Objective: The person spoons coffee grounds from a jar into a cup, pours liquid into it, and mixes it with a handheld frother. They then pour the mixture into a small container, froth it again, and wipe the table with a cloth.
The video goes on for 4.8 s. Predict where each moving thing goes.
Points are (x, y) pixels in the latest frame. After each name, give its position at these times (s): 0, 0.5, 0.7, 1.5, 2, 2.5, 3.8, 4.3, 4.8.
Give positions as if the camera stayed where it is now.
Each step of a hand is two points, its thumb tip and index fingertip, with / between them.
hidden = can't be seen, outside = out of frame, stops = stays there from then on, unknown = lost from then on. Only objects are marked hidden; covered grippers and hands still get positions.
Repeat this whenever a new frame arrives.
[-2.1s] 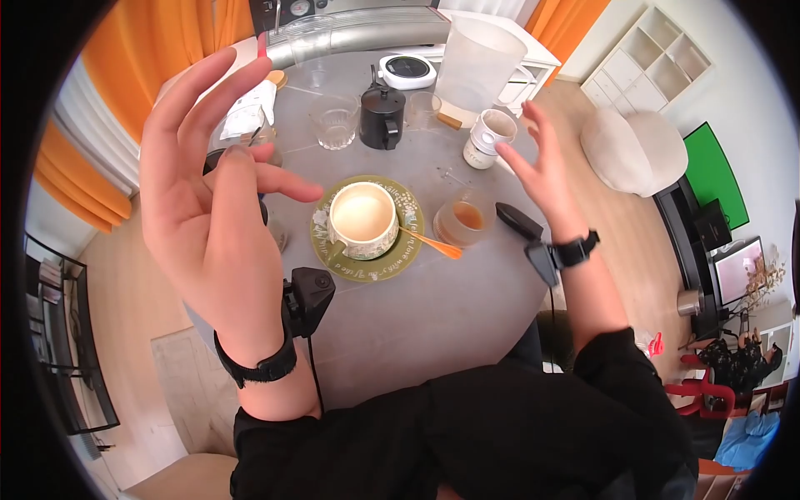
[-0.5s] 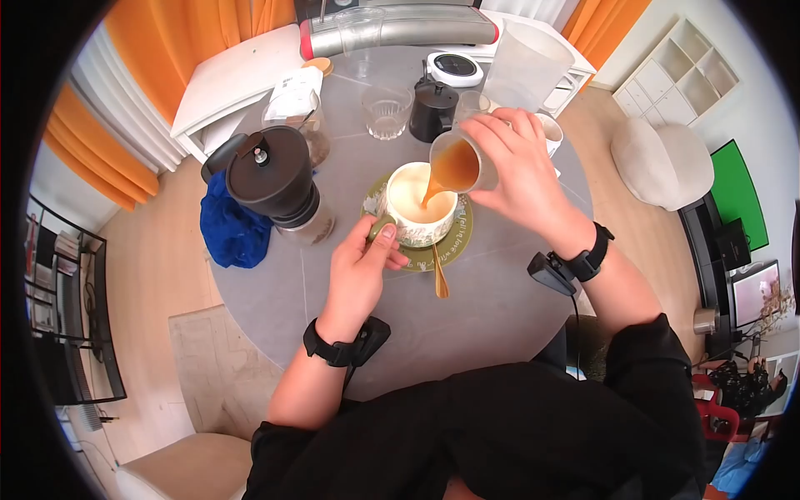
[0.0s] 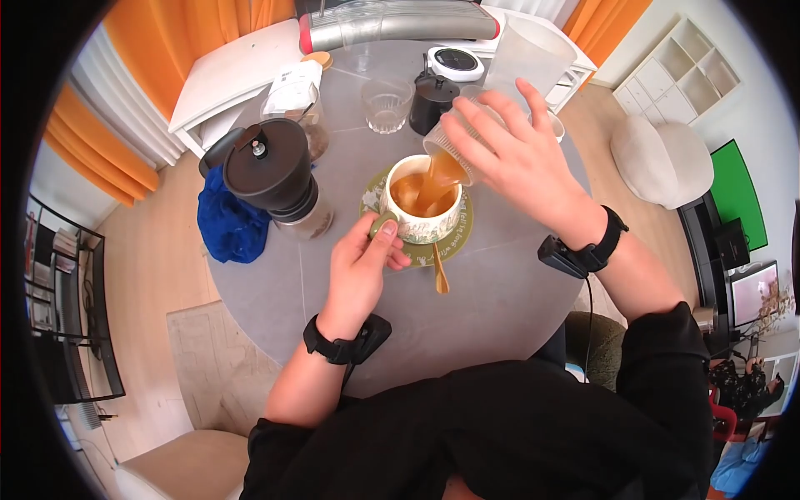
frosted drinking glass: (455, 147) (447, 143) (484, 146) (520, 205) stops
white patterned cup with green handle: (422, 200) (421, 202) (420, 201) (419, 203) (414, 203) (419, 202) (417, 207) (400, 185) (401, 186)
green patterned saucer: (418, 215) (418, 215) (418, 215) (418, 215) (418, 215) (418, 215) (418, 214) (402, 192) (403, 192)
gold teaspoon: (438, 260) (438, 260) (438, 260) (438, 260) (439, 256) (465, 220) (465, 221) (456, 201) (456, 201)
left hand: (388, 222)/(396, 237) (387, 220)/(395, 240) (387, 221)/(395, 238) (383, 222)/(392, 238) (380, 219)/(389, 236) (391, 217)/(400, 232) (403, 268)/(364, 213) (384, 244)/(350, 208) (209, 251)/(197, 223)
right hand: (483, 152)/(451, 119) (463, 153)/(434, 141) (482, 179)/(486, 116) (520, 225)/(553, 181) (443, 274)/(435, 269) (478, 261)/(474, 253) (460, 241)/(460, 215) (456, 231)/(464, 209) (513, 218)/(536, 164)

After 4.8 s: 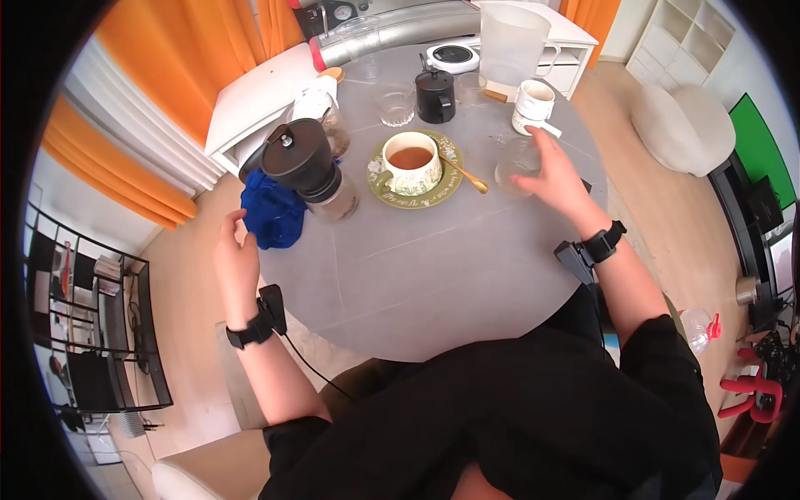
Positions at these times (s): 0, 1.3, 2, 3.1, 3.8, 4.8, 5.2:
frosted drinking glass: (519, 166) (476, 122) stops
blue cloth: (272, 211) (546, 238) (531, 183) (514, 194) (577, 223) (492, 311) (370, 362)
black handheld frother: (584, 186) (584, 186) (572, 164) (588, 165) (594, 162) (601, 160) (606, 156)
left hand: (250, 233)/(240, 211) (521, 270)/(533, 223) (537, 207)/(548, 178) (531, 224)/(514, 198) (567, 272)/(572, 210) (475, 350)/(493, 311) (360, 398)/(347, 345)
right hand: (514, 178)/(526, 126) (574, 203)/(583, 159) (576, 177)/(575, 156) (592, 178)/(593, 157) (598, 174)/(600, 151) (605, 173)/(608, 147) (609, 167)/(613, 141)

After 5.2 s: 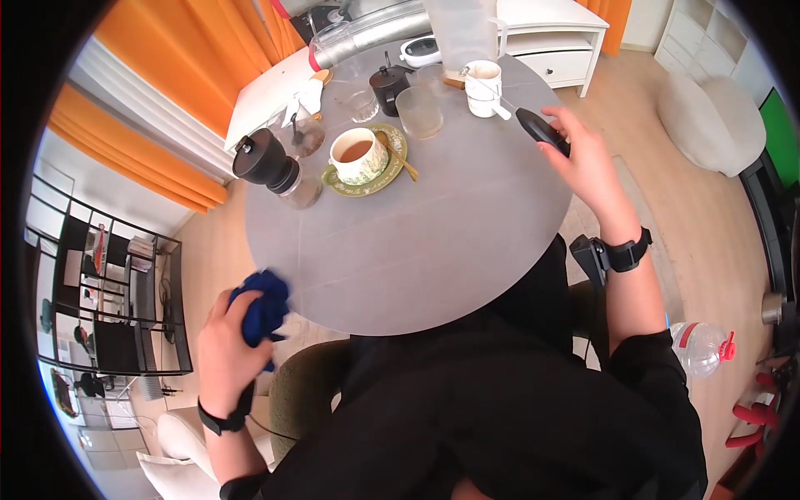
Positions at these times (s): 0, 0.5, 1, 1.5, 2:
blue cloth: (261, 310) (515, 141) (547, 207) (307, 322) (360, 270)
black handheld frother: (542, 131) (582, 132) (587, 129) (527, 144) (508, 157)
left hand: (263, 341)/(257, 298) (535, 171)/(525, 129) (550, 232)/(589, 208) (287, 341)/(306, 318) (356, 305)/(380, 264)
right hand: (543, 143)/(546, 112) (582, 147)/(587, 113) (586, 143)/(590, 109) (528, 158)/(530, 125) (508, 171)/(510, 135)

